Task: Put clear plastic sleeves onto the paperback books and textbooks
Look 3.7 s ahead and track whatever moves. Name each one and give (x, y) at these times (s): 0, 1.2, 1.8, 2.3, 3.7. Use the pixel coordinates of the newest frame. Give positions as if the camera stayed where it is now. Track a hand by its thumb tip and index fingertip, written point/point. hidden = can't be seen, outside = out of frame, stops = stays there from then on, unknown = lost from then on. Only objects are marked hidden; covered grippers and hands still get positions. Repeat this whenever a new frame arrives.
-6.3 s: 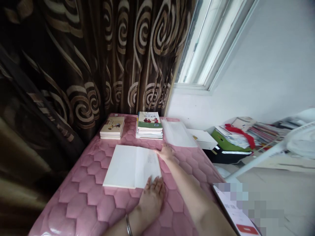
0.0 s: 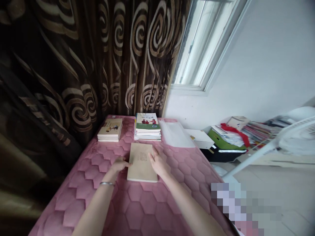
right hand: (150, 153)/(152, 147) (153, 159)/(153, 161) (153, 157)/(154, 159) (153, 158)/(154, 160) (157, 169)/(155, 163)

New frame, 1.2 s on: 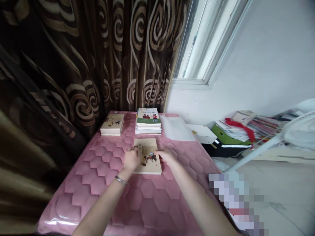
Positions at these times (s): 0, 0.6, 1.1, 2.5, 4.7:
left hand: (140, 154)/(141, 153) (133, 150)/(134, 148) (133, 150)/(134, 146) (134, 159)/(133, 155) (136, 161)/(131, 161)
right hand: (153, 151)/(153, 153) (153, 149)/(153, 151) (153, 150)/(154, 152) (157, 159)/(155, 154) (156, 163)/(157, 162)

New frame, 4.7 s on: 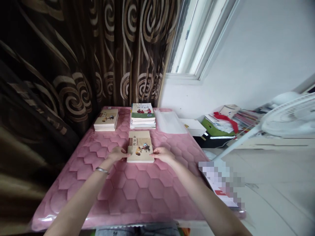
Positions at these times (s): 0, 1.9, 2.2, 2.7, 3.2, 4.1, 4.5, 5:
left hand: (131, 154)/(126, 155) (126, 136)/(124, 134) (122, 145)/(123, 146) (127, 154)/(128, 151) (125, 153)/(124, 153) (130, 154)/(130, 156) (125, 154)/(125, 156) (124, 155)/(125, 155)
right hand: (150, 155)/(152, 155) (156, 145)/(156, 148) (156, 145)/(156, 148) (156, 146)/(156, 148) (160, 144)/(159, 146) (142, 153)/(141, 154) (156, 153)/(154, 153) (157, 140)/(154, 137)

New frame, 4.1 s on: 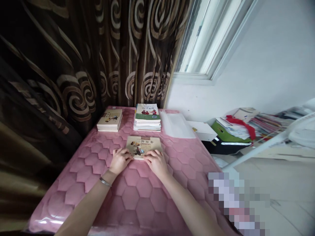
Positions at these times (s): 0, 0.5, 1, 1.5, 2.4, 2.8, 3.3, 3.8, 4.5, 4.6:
left hand: (132, 158)/(132, 160) (127, 157)/(127, 159) (126, 158)/(127, 158) (146, 165)/(144, 163) (148, 162)/(145, 160) (140, 152)/(136, 154) (131, 149)/(130, 147) (136, 165)/(135, 164) (131, 163)/(131, 167) (130, 163)/(130, 167)
right hand: (145, 158)/(144, 158) (160, 159)/(158, 158) (161, 144)/(158, 141) (156, 140)/(154, 138) (153, 137)/(154, 137) (157, 144)/(156, 143) (152, 157)/(151, 158) (143, 164)/(142, 163) (149, 166)/(149, 167) (154, 166)/(153, 167)

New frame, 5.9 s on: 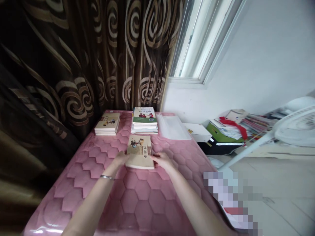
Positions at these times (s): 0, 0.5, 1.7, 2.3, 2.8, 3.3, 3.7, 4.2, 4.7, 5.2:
tan illustrated paperback book: (140, 151) (137, 164) (147, 156) (147, 155) (145, 152) (144, 151) (143, 150) (141, 153) (118, 120) (110, 120)
right hand: (148, 157)/(151, 158) (152, 152)/(151, 150) (156, 148)/(154, 148) (156, 143)/(153, 146) (153, 144)/(150, 149) (152, 144)/(149, 149) (153, 145)/(150, 148) (149, 159)/(150, 162) (129, 128)/(132, 130) unknown

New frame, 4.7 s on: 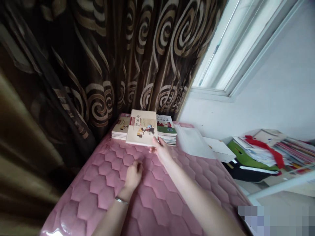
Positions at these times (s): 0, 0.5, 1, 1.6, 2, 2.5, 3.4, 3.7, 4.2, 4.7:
tan illustrated paperback book: (143, 127) (132, 125) (125, 124) stops
left hand: (140, 165)/(141, 164) (140, 168)/(146, 169) (141, 168)/(146, 169) (141, 168)/(146, 167) stops

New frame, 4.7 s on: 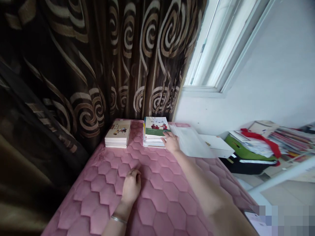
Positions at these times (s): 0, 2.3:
left hand: (137, 176)/(142, 176) (131, 169)/(131, 167)
right hand: (164, 138)/(164, 133) (183, 177)/(178, 178)

